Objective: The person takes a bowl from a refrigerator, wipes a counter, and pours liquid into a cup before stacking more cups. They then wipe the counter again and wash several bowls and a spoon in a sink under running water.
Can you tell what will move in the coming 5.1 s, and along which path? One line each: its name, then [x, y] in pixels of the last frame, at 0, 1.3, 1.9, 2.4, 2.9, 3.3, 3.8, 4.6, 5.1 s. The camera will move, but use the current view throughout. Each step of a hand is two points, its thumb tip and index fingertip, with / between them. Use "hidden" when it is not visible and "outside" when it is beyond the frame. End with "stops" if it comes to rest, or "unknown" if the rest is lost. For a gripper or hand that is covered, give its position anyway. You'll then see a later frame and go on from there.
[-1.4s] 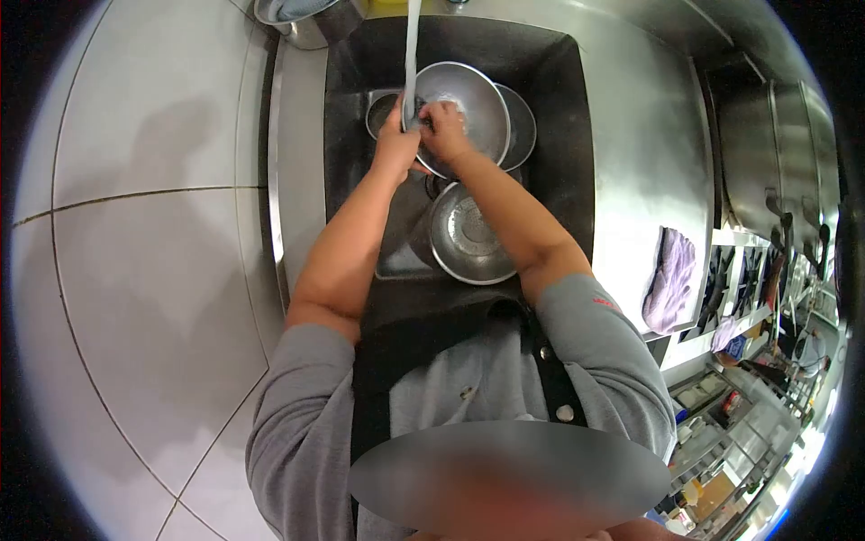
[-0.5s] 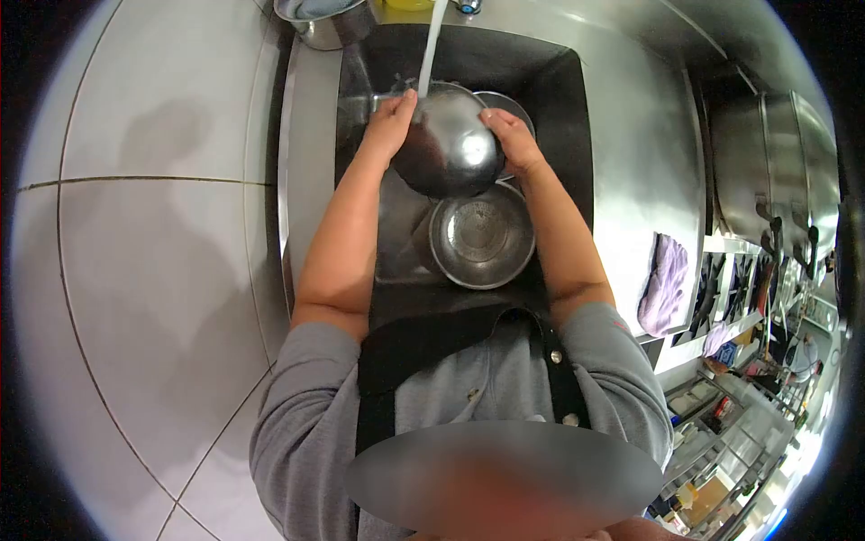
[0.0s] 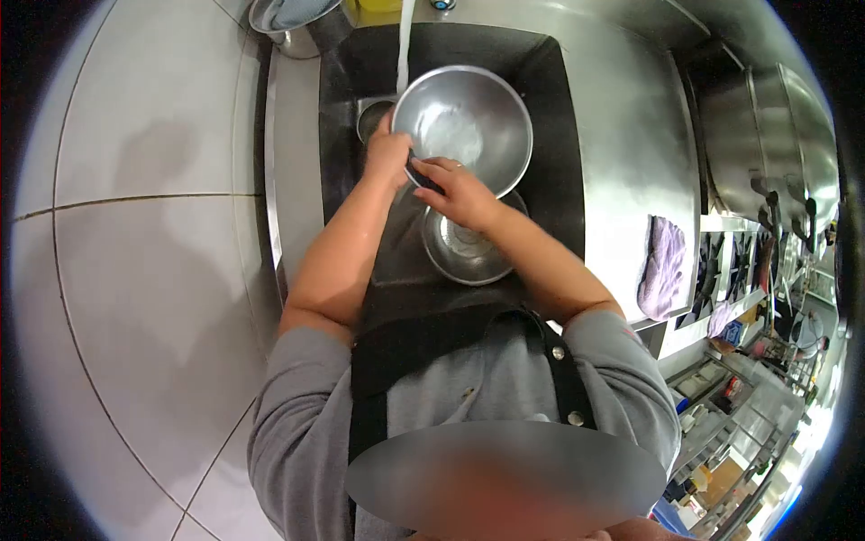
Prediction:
small steel mixing bowl: [462, 131] [448, 120] [445, 151] [434, 159] [414, 130] [425, 160] [478, 239] [485, 231] [485, 231]
shallow steel mixing bowl: [486, 131] [486, 131] [486, 131] [486, 131] [486, 131] [486, 131] [478, 126] [455, 107] [496, 124]
dark scouring pad: [424, 177] [400, 117] [413, 107] [428, 96] [465, 163] [464, 106] [460, 132] [426, 146] [448, 146]
left hand: [411, 135]/[406, 104] [398, 116]/[392, 90] [410, 94]/[409, 104] [424, 110]/[424, 119] [371, 106]/[395, 103] [428, 115]/[436, 127] [466, 289]/[466, 281] [432, 109]/[399, 114] [449, 151]/[456, 144]
right hand: [422, 191]/[417, 172] [396, 133]/[403, 122] [481, 144]/[476, 126] [442, 118]/[446, 96] [437, 173]/[477, 160] [461, 125]/[471, 97] [463, 142]/[458, 129] [419, 149]/[417, 129] [478, 105]/[449, 91]

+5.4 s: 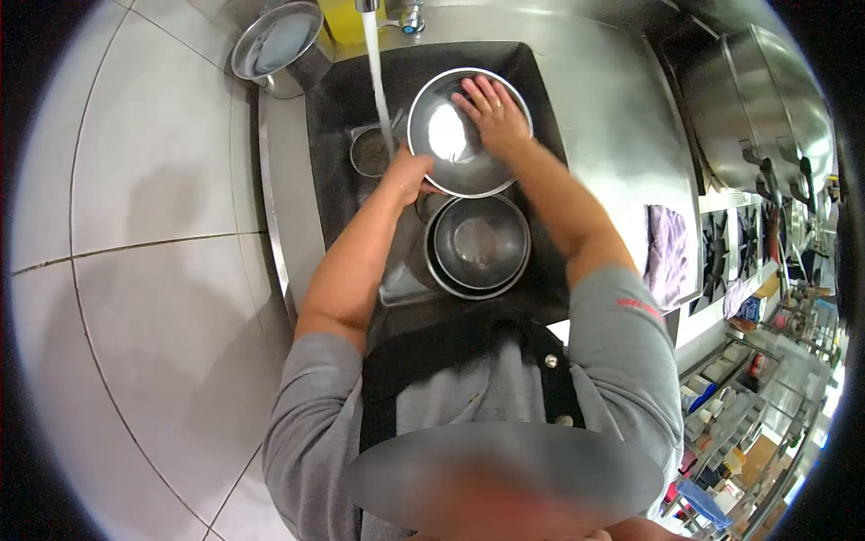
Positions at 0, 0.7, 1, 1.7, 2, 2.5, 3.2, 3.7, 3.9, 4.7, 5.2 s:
shallow steel mixing bowl: [469, 133] [455, 145] [462, 147] [447, 157] [461, 177] [478, 242] stops
dark scouring pad: [448, 164] [482, 160] [492, 84] [501, 135] [440, 160] [488, 139] [476, 163] [255, 64] [255, 60] [426, 164] [443, 175]
metal spoon: [396, 119] [396, 119] [396, 119] [396, 119] [396, 119] [396, 119] [401, 125] [410, 204] [411, 198] [416, 158] [441, 165]
left hand: [434, 164]/[434, 144] [409, 129]/[415, 132] [423, 126]/[436, 135] [383, 130]/[405, 129] [419, 153]/[435, 156] [505, 278]/[495, 268] [393, 125]/[394, 131] [403, 166]/[411, 171] [407, 183]/[415, 190] [422, 185]/[423, 180] [439, 186]/[444, 177]
right hand: [479, 115]/[456, 94] [477, 180]/[470, 157] [492, 95]/[492, 84] [499, 152]/[502, 145] [443, 181]/[447, 152] [493, 140]/[491, 132] [484, 144]/[465, 147] [264, 78]/[257, 56] [259, 60]/[252, 51] [414, 161]/[432, 152] [437, 152]/[432, 165]

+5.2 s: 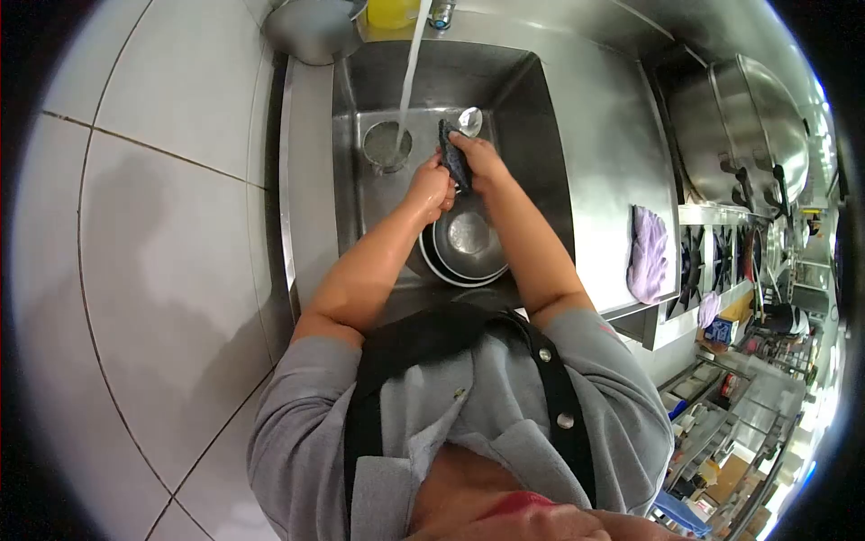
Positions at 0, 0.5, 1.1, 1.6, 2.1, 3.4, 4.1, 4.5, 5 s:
dark scouring pad: [453, 154] [462, 152] [463, 195] [476, 169] [498, 138] [447, 189] [441, 201] [461, 200] [473, 239]
metal spoon: [461, 137] [461, 139] [477, 132] [480, 143] [481, 155] [440, 177] [435, 185] [444, 177] [434, 182]
left hand: [449, 164]/[453, 157] [450, 162]/[451, 155] [455, 156]/[463, 148] [458, 164]/[464, 168] [465, 167]/[469, 175] [410, 119]/[416, 123] [406, 125]/[420, 129] [425, 125]/[428, 138] [391, 109]/[404, 130]
right hand: [451, 132]/[444, 145] [462, 129]/[458, 133] [453, 159]/[445, 168] [473, 148]/[465, 156] [498, 118]/[500, 118] [438, 169]/[445, 163] [433, 181]/[443, 174] [452, 187]/[463, 173] [458, 209]/[449, 221]

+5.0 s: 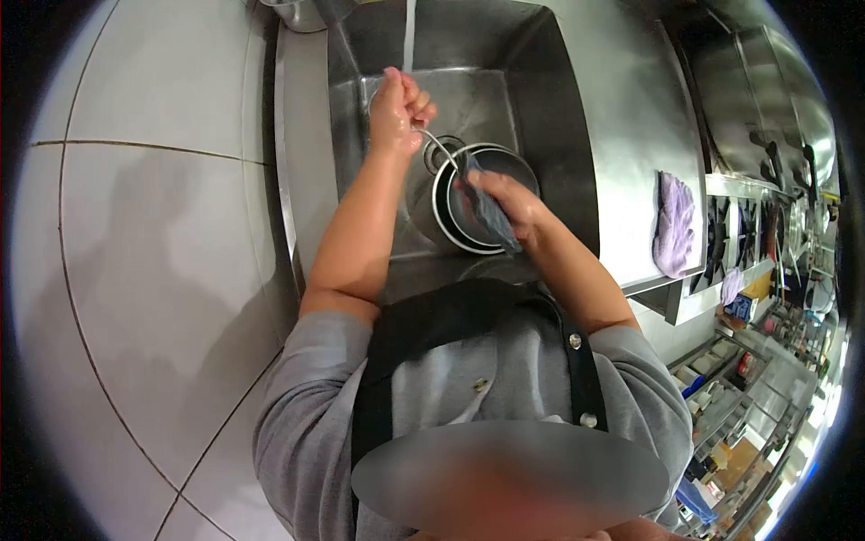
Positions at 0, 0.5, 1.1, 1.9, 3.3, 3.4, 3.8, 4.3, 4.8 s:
dark scouring pad: [488, 206] [441, 178] [480, 196] [484, 224] [396, 76] [414, 76] [419, 108] [429, 71] [409, 59]
metal spoon: [438, 145] [426, 147] [436, 146] [457, 178] hidden hidden [488, 201] stops
small steel cup: [377, 104] [377, 104] [377, 104] [377, 104] [412, 53] [406, 49] [404, 67] [400, 78] [394, 69]
left hand: [389, 68]/[405, 89] [403, 75]/[416, 97] [400, 72]/[421, 98] [424, 139]/[424, 141] [383, 76]/[374, 77] [386, 76]/[375, 79] [384, 81]/[379, 72] [395, 75]/[393, 66] [382, 75]/[380, 67]
right hand: [470, 173]/[460, 186] [436, 156]/[448, 158] [460, 160]/[449, 174] [472, 195]/[469, 204] [402, 86]/[416, 54] [415, 75]/[455, 41] [401, 88]/[400, 88] [419, 83]/[431, 84] [415, 58]/[419, 47]

